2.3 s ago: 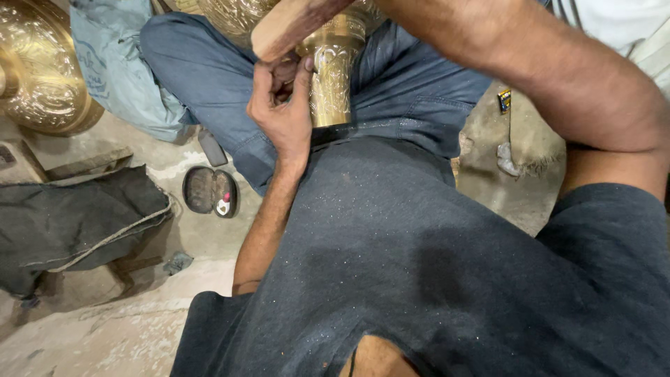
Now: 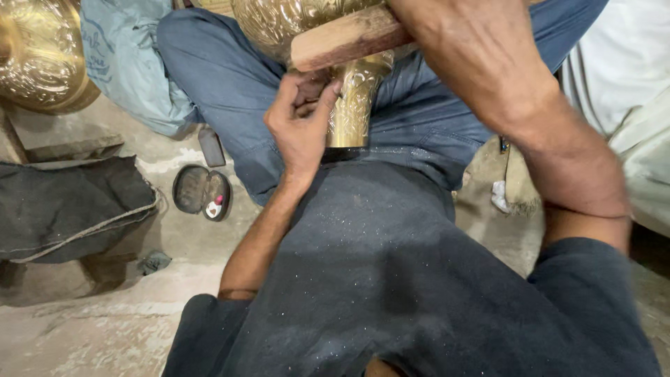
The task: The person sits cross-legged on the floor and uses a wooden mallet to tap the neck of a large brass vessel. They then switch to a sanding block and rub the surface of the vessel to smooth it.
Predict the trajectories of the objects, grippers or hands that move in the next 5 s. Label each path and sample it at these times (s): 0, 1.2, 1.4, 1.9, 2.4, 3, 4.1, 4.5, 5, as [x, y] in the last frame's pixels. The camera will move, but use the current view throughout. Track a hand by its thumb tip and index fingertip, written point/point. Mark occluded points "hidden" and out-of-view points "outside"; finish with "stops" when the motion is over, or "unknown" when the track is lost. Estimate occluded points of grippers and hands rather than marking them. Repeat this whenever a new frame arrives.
wooden mallet: [356, 37] [422, 65] [417, 70] [421, 85] [465, 65] [488, 68] [417, 81] [439, 73] [458, 73]
small metal chisel: [312, 86] [352, 84] [363, 78] [361, 84] [369, 80] stops
left hand: [332, 84]/[319, 75] [358, 98]/[356, 71] [358, 98]/[355, 70] [357, 100]/[354, 75] [362, 102]/[362, 73] stops
right hand: [431, 11]/outside [426, 93]/[446, 60] [425, 94]/[446, 67] [438, 105]/[456, 84] [446, 88]/[463, 68] [458, 89]/[485, 56] [454, 99]/[463, 88] [450, 100]/[458, 79] [442, 94]/[455, 80]

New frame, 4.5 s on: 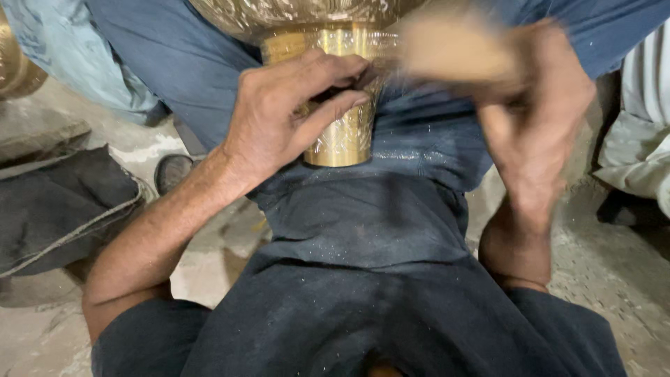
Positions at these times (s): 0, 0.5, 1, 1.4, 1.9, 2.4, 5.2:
wooden mallet: [466, 54] [495, 59] [514, 45] [431, 60] [427, 63] [500, 46] [509, 81]
left hand: [361, 103]/[358, 64] [361, 102]/[358, 64] [359, 103]/[353, 70] [359, 101]/[354, 73] [362, 100]/[358, 70] [356, 101]/[353, 63] outside
right hand: [478, 91]/[493, 67] [469, 87]/[490, 70] [479, 76]/[499, 51] [474, 83]/[491, 60] [468, 89]/[484, 61] [464, 74]/[501, 43] [457, 85]/[481, 60]

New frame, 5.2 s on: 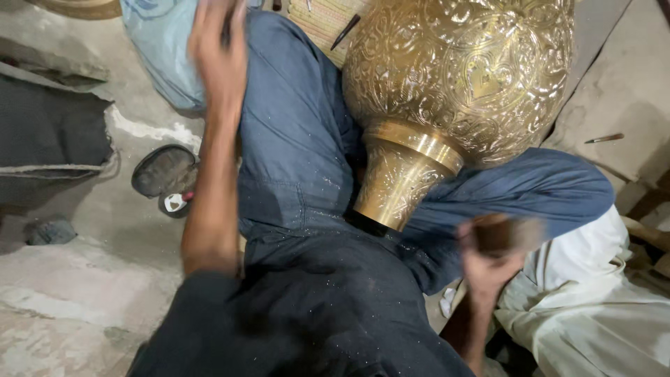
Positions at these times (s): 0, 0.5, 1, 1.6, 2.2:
wooden mallet: [500, 235] [491, 231] [517, 239] [499, 259] [514, 231]
large engraved brass vase: [452, 79] [461, 56] [470, 64] [475, 73] [443, 85]
left hand: [239, 8]/outside [265, 116]/[258, 91] [286, 121]/[288, 95] [305, 72]/[307, 44] [231, 247]/[241, 232]
right hand: [470, 223]/[486, 215] [453, 227]/[514, 230] [462, 216]/[499, 210] [461, 227]/[481, 218] [467, 216]/[506, 209]

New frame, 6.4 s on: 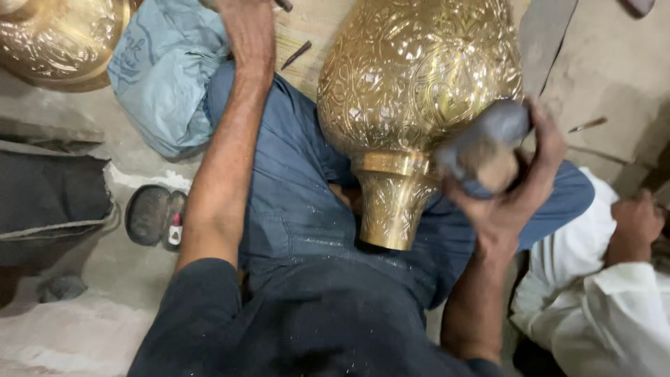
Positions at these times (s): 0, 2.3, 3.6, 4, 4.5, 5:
wooden mallet: [490, 164] [479, 117] [494, 299] stops
small metal chisel: hidden hidden [393, 140] [434, 140] [405, 110] [417, 129]
gray sanding block: [490, 134] [442, 124] [466, 106] [467, 100] [442, 104] [440, 101]
right hand: [442, 171]/[535, 119] [430, 150]/[507, 86] [435, 163]/[476, 120] [442, 143]/[489, 95] [398, 128]/[472, 59] [396, 126]/[479, 63]

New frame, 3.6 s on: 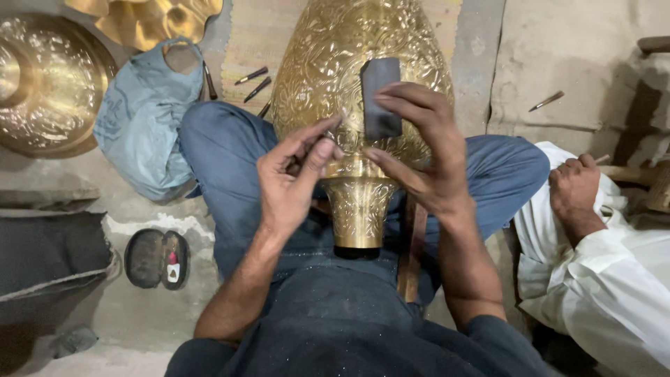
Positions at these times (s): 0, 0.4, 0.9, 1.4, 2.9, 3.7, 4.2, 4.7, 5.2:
small metal chisel: [333, 141] [368, 134] [338, 113] [349, 128] [350, 128] [352, 123] [346, 125] [350, 108] [342, 122]
gray sanding block: [381, 98] [385, 94] [372, 102] [372, 100] [364, 106] [369, 101] stops
left hand: [327, 147]/[329, 120] [361, 149]/[364, 123] [334, 129]/[337, 107] [347, 139]/[352, 115] [336, 150]/[348, 129] [342, 140]/[351, 118] [340, 130]/[348, 111] [338, 130]/[346, 109] [335, 135]/[345, 109]
right hand: [371, 154]/[389, 108] [376, 136]/[401, 85] [340, 131]/[384, 59] [342, 129]/[393, 61] [342, 135]/[398, 77] [345, 135]/[406, 68] [344, 126]/[402, 66] [341, 130]/[400, 64] [340, 131]/[399, 63]

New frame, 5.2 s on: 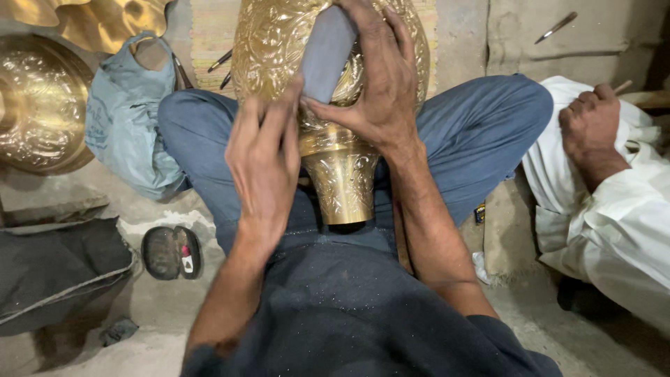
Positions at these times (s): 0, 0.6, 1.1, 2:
small metal chisel: [297, 88] [298, 66] [295, 94] [298, 72]
right hand: [305, 99]/[348, 6] [302, 102]/[337, 6] [302, 101]/[330, 9] [303, 110]/[327, 15]

